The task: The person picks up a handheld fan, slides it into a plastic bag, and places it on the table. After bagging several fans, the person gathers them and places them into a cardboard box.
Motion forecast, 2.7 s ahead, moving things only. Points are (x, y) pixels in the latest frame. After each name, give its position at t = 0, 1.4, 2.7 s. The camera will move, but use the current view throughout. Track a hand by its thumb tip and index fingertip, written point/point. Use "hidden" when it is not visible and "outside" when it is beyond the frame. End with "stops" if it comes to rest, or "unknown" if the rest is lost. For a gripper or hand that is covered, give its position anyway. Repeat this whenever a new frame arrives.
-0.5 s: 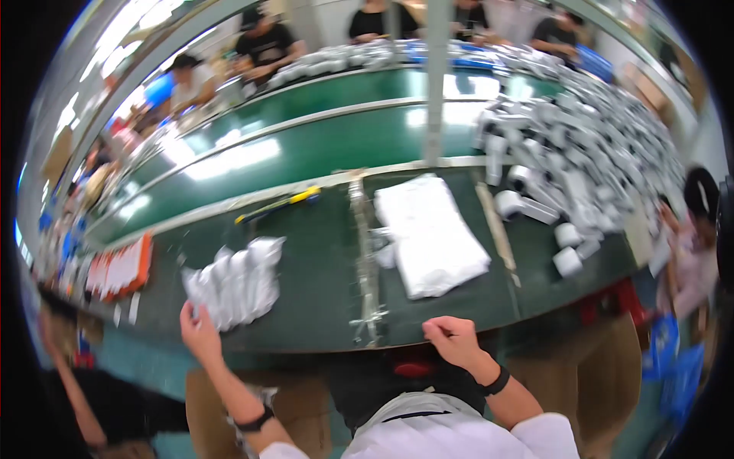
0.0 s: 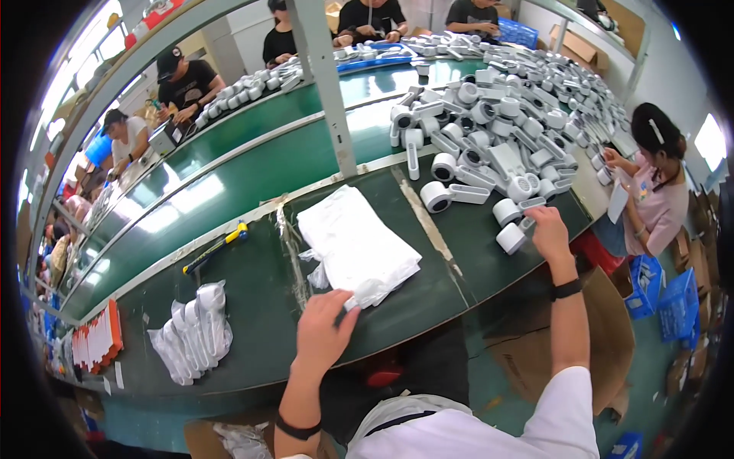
white handheld fan: (515, 235) (392, 301) (412, 312)
left hand: (354, 309)/(349, 294) (363, 274)/(361, 269) (374, 277)/(369, 272)
right hand: (538, 226)/(528, 215) (409, 312)/(404, 258) (428, 323)/(417, 274)

